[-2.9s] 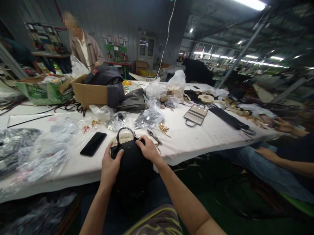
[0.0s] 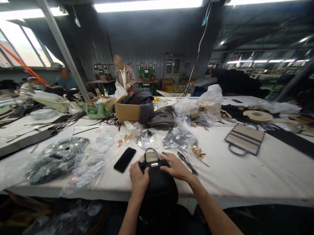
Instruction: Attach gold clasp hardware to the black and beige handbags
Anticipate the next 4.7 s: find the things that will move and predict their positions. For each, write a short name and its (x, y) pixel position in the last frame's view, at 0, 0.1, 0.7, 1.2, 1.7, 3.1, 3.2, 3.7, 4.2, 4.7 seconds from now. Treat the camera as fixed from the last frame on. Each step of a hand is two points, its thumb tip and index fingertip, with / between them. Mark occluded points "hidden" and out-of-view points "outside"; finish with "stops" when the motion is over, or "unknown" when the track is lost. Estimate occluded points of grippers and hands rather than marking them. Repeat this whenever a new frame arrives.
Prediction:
black handbag panel with loop handle: (158, 185) (159, 183) (156, 175) (155, 169) (157, 173) (160, 188) stops
small gold clasp piece: hidden hidden hidden (125, 136) (158, 162) (163, 166) (163, 166) (165, 168) (162, 170) (162, 170)
right hand: (160, 164)/(157, 153) (155, 155)/(152, 145) (123, 137)/(126, 137) (128, 136)/(126, 136) (158, 162)/(157, 160) (164, 168)/(163, 164) (164, 168)/(162, 163) (166, 168)/(165, 164) (165, 169)/(162, 167) (149, 145)/(148, 146)

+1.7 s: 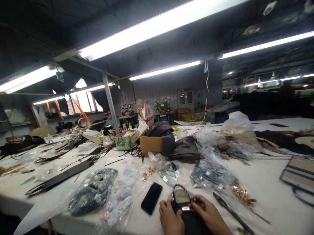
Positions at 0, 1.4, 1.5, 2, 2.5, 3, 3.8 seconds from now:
black handbag panel with loop handle: (192, 222) outside stops
small gold clasp piece: (191, 203) (198, 209) (198, 209) (201, 212) (198, 215) (197, 216) hidden
left hand: (175, 213)/(172, 202) (200, 215)/(195, 204) (201, 215)/(196, 204) (204, 217)/(200, 210) (202, 219)/(203, 215) (200, 220)/(200, 213) (196, 218)/(200, 214)
right hand: (191, 202)/(189, 200) (200, 210)/(197, 205) (200, 210)/(197, 205) (202, 211)/(200, 206) (201, 213)/(197, 210) (177, 180)/(176, 180) (152, 170)/(150, 170)

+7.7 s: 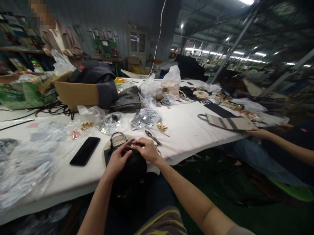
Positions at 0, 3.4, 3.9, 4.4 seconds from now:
small gold clasp piece: (132, 146) hidden hidden (138, 151)

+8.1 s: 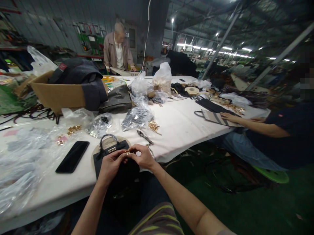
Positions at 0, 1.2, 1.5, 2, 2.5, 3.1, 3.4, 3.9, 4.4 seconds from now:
black handbag panel with loop handle: (119, 170) (119, 170) (119, 170) (118, 169) (115, 169) (113, 166) (113, 167) (112, 167) (119, 167)
small gold clasp piece: (128, 153) (127, 153) (126, 150) hidden hidden (120, 147) (120, 148) (121, 147) (122, 138)
left hand: (128, 154)/(128, 151) (127, 153)/(127, 152) (121, 150)/(120, 146) (109, 156)/(106, 149) (108, 156)/(95, 144) (103, 153)/(98, 148) (102, 153)/(98, 153) (108, 148)/(103, 147) (111, 151)/(107, 149)
right hand: (127, 154)/(127, 153) (126, 155)/(126, 154) (127, 151)/(126, 150) (120, 157)/(119, 155) (118, 154)/(115, 155) (121, 149)/(119, 145) (121, 149)/(120, 144) (122, 149)/(122, 144) (122, 136)/(124, 136)

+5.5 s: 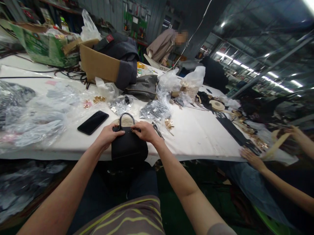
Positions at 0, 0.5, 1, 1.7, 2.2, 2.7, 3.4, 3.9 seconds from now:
right hand: (133, 131)/(131, 129) (133, 132)/(127, 130) (133, 133)/(130, 132) (131, 134)/(129, 135) (130, 135)/(130, 137) (129, 135)/(131, 137) (130, 134)/(131, 137) (130, 137)/(129, 139)

